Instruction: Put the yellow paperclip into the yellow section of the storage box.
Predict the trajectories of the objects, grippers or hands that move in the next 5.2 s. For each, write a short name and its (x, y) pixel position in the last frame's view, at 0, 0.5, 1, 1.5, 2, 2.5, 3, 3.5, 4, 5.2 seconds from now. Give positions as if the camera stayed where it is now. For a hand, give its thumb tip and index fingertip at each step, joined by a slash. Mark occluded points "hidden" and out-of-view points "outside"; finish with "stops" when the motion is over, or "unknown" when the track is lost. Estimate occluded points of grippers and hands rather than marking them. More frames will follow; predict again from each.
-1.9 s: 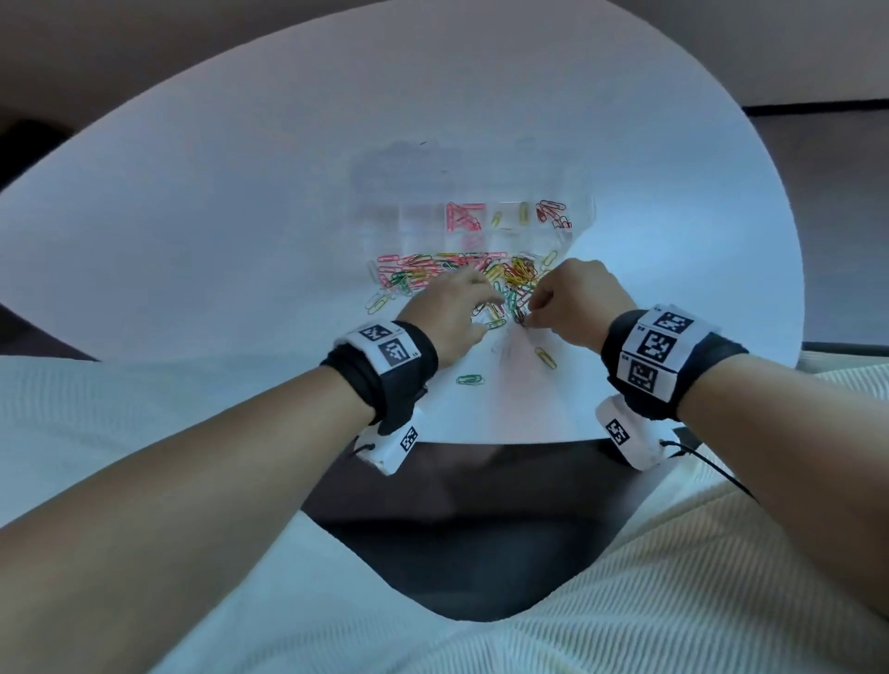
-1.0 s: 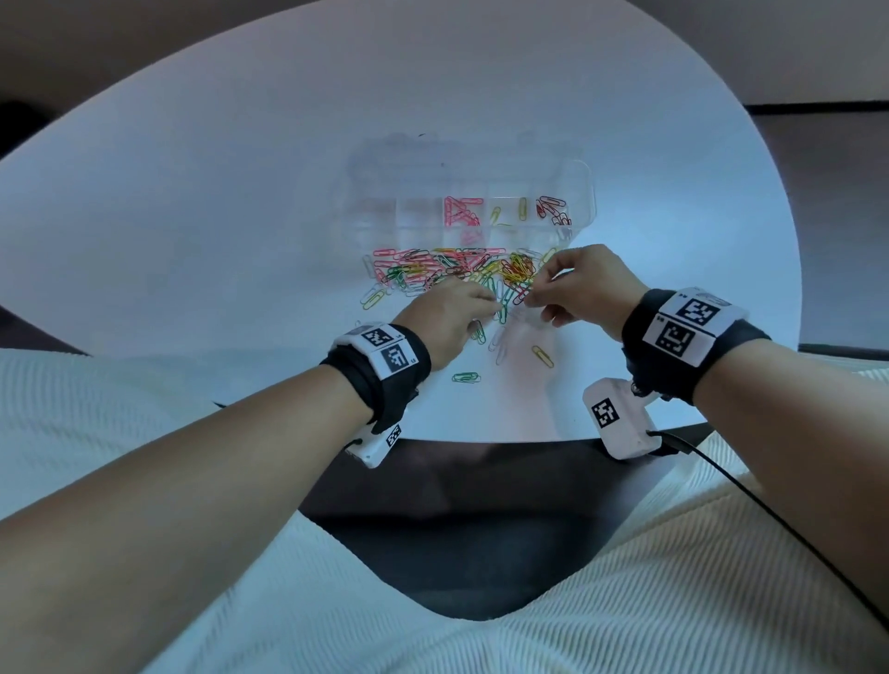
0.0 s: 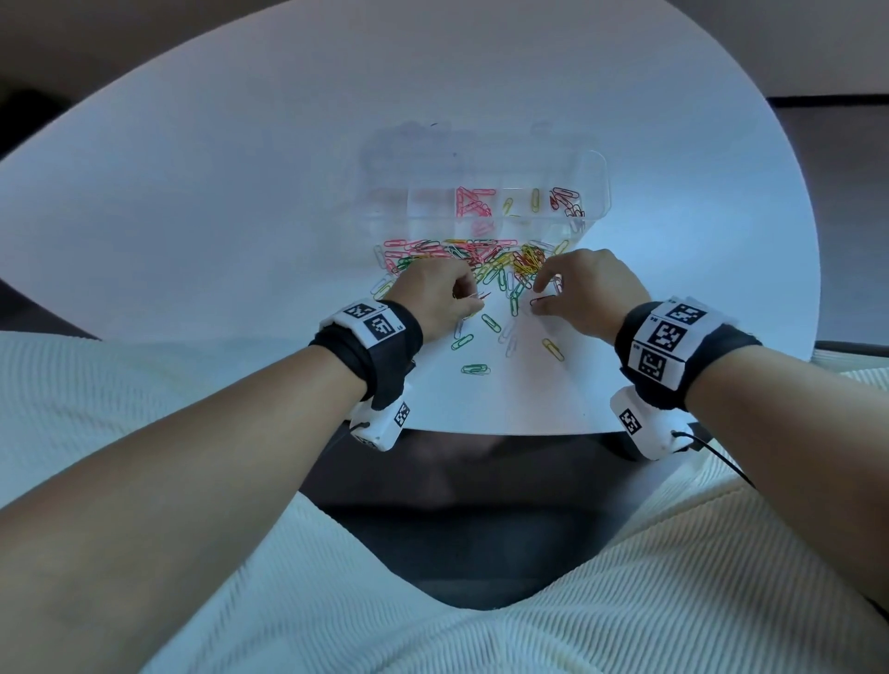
left hand: (479, 299)/(470, 299) (476, 306)/(481, 300) (466, 283)/(480, 281) (440, 260)/(445, 277) (457, 307)/(456, 292) (472, 267)/(469, 272) (541, 156)/(563, 170) (581, 160)/(588, 174) (467, 216)/(488, 221) (445, 278)/(459, 254)
right hand: (529, 303)/(538, 296) (531, 312)/(542, 309) (581, 266)/(581, 258) (551, 287)/(570, 290) (559, 278)/(566, 297) (582, 258)/(600, 232) (623, 115)/(597, 168) (647, 86)/(625, 129) (570, 220)/(554, 240) (544, 281)/(529, 272)

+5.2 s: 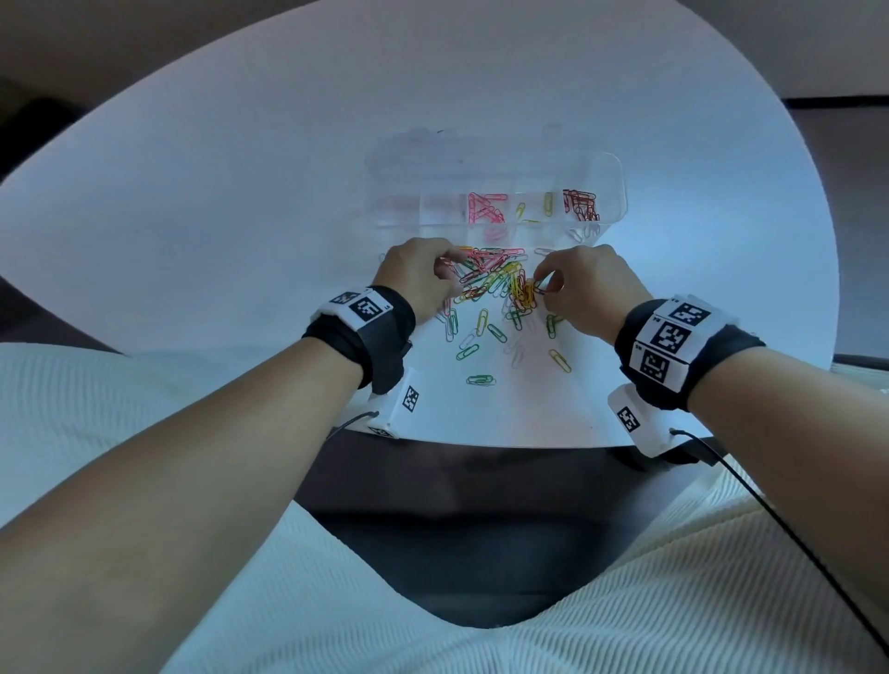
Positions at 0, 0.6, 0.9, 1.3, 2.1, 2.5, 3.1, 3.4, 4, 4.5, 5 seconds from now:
left hand: (451, 287)/(465, 263) (461, 293)/(466, 280) (452, 290)/(467, 276) (446, 283)/(466, 270) (464, 277)/(468, 261) (461, 275)/(463, 279) (487, 255)/(468, 283) (493, 259)/(492, 289) (528, 239)/(552, 253) (585, 175)/(597, 168) (551, 175)/(584, 148)
right hand: (551, 290)/(536, 280) (547, 254)/(550, 272) (483, 298)/(471, 290) (496, 296)/(498, 301) (536, 247)/(557, 281) (530, 280)/(526, 277) (534, 256)/(537, 261) (572, 252)/(573, 250) (640, 138)/(622, 162) (678, 97)/(636, 140) (631, 137)/(613, 140)

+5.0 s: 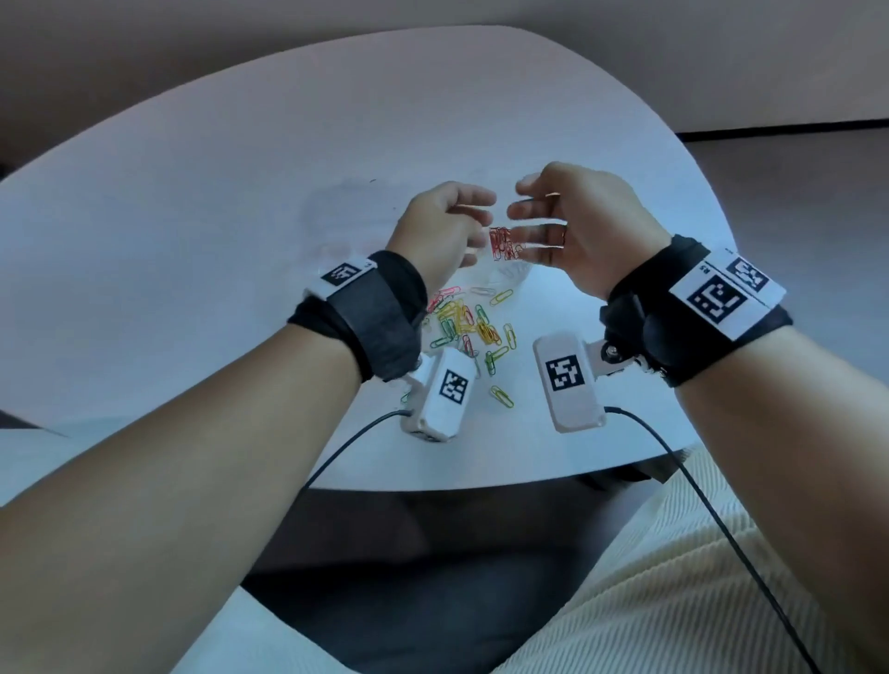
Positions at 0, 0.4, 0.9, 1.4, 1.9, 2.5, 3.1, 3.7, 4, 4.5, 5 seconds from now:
yellow paperclip: (501, 397) (501, 397) (501, 397) (501, 397) (501, 394) hidden hidden hidden hidden (488, 264) hidden
left hand: (467, 226)/(495, 200) (422, 334)/(441, 329) (430, 358)/(441, 349) (427, 354)/(432, 352) (348, 345)/(363, 343) (311, 316)/(312, 321) (327, 345)/(331, 344) (351, 311)/(339, 334) (382, 309)/(353, 327) (402, 247)/(420, 262) (445, 216)/(448, 216)
right hand: (533, 190)/(517, 193) (496, 316)/(490, 319) (509, 330)/(501, 320) (509, 314)/(498, 316) (494, 387)/(515, 382) (497, 357)/(511, 367) (497, 290)/(531, 284) (495, 357)/(501, 353) (503, 350)/(524, 363) (474, 234)/(475, 240) (523, 148)/(496, 204)

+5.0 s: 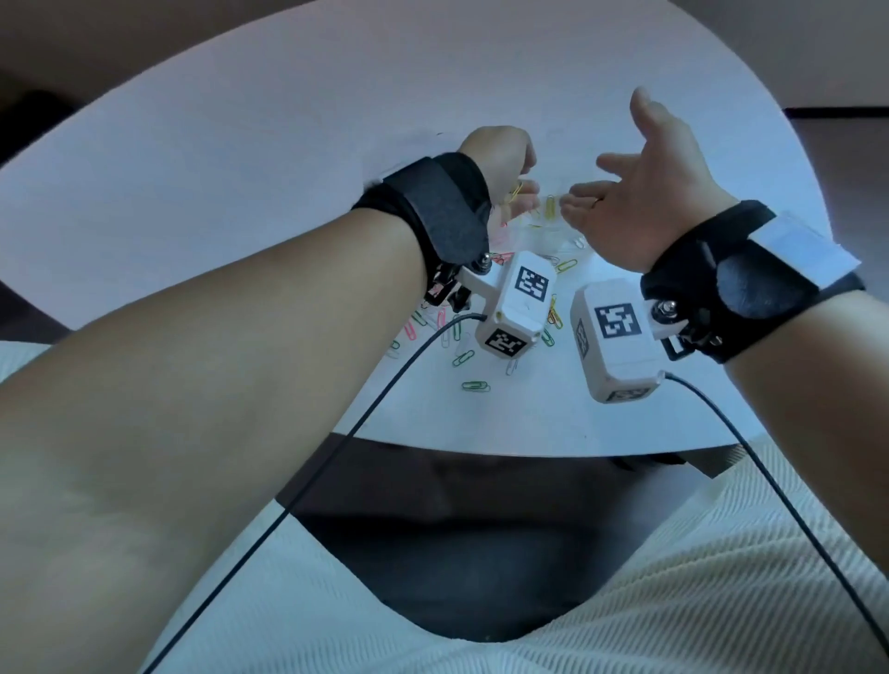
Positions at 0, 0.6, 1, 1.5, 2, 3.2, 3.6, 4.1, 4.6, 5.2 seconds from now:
left hand: (525, 169)/(529, 170) (535, 210)/(551, 216) (518, 313)/(519, 312) (525, 298)/(525, 294) (517, 282)/(514, 281) (482, 274)/(479, 280) (468, 275)/(490, 280) (510, 271)/(511, 281) (529, 271)/(527, 260) (510, 283)/(512, 278)
right hand: (625, 96)/(578, 163) (607, 240)/(570, 246) (586, 284)/(562, 283) (595, 292)/(582, 305) (554, 324)/(561, 318) (566, 307)/(579, 325) (602, 275)/(613, 273) (564, 278)/(549, 281) (549, 290)/(547, 292) (575, 263)/(579, 263)

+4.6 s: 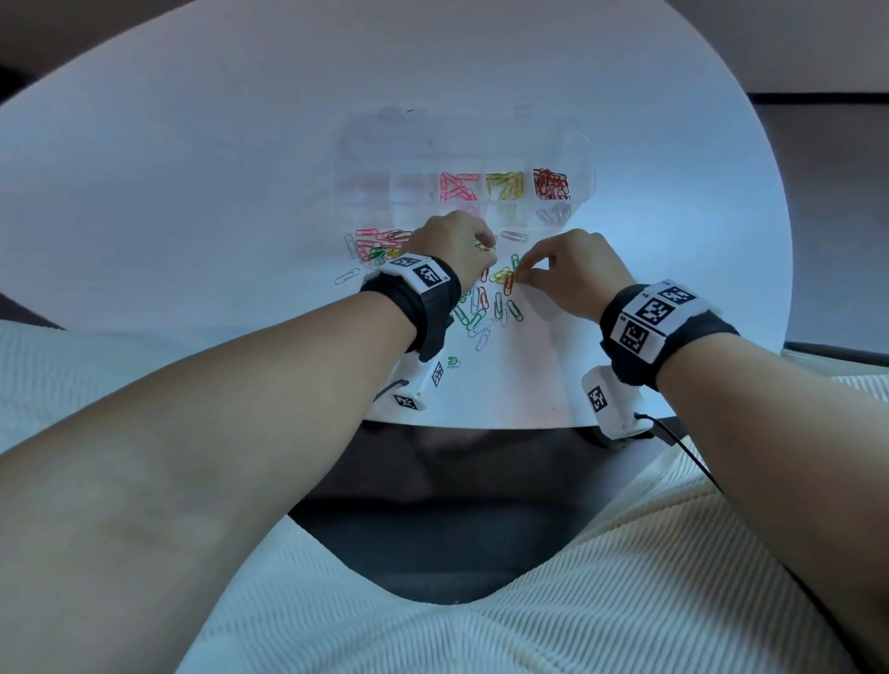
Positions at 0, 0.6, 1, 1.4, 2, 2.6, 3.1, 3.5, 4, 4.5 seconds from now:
bunch of yellow paperclips: hidden hidden (583, 220) (577, 199) (507, 181) stops
left hand: (498, 247)/(497, 237) (480, 260)/(481, 255) (475, 232)/(472, 247) (461, 233)/(453, 209) (493, 161)/(500, 160) (499, 144)/(527, 137) (456, 271)/(468, 262) (457, 297)/(470, 281) (453, 292)/(450, 290) (470, 267)/(462, 260)
right hand: (517, 266)/(516, 268) (540, 237)/(543, 236) (587, 212)/(600, 216) (564, 177)/(564, 173) (606, 85)/(557, 145) (591, 151)/(577, 125) (525, 262)/(506, 253) (524, 269)/(513, 260) (527, 268)/(515, 267) (517, 240)/(517, 222)

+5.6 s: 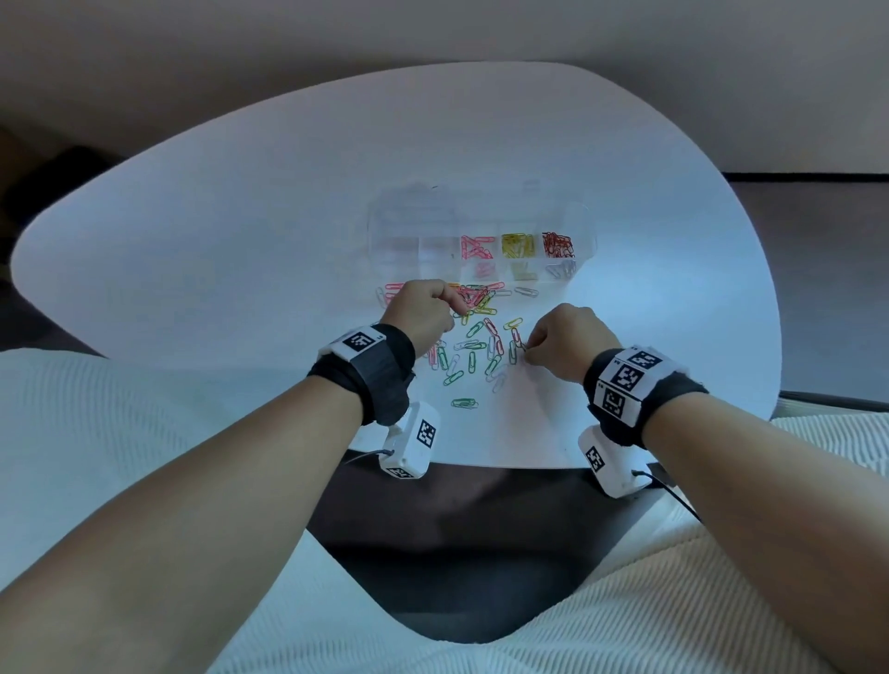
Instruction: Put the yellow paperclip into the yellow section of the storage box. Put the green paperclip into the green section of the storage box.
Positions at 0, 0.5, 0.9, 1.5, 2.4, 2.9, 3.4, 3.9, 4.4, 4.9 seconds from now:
green paperclip: (525, 353) (559, 349) hidden hidden hidden (473, 254) (453, 253) (433, 253) stops
left hand: (435, 317)/(462, 314) (481, 350)/(484, 346) (471, 365)/(474, 360) (454, 374)/(458, 373) (430, 296)/(431, 313) (419, 227)/(421, 240) (421, 210)/(426, 221) (405, 200)/(427, 199) (403, 304)/(408, 300) (371, 359)/(383, 349)
right hand: (526, 354)/(531, 354) (540, 341)/(535, 352) (505, 344)/(527, 350) (534, 326)/(536, 337) (486, 280)/(507, 290) (456, 219)/(456, 221) (456, 201)/(453, 220) (482, 201)/(468, 219) (474, 351)/(472, 348) (499, 373)/(492, 368)

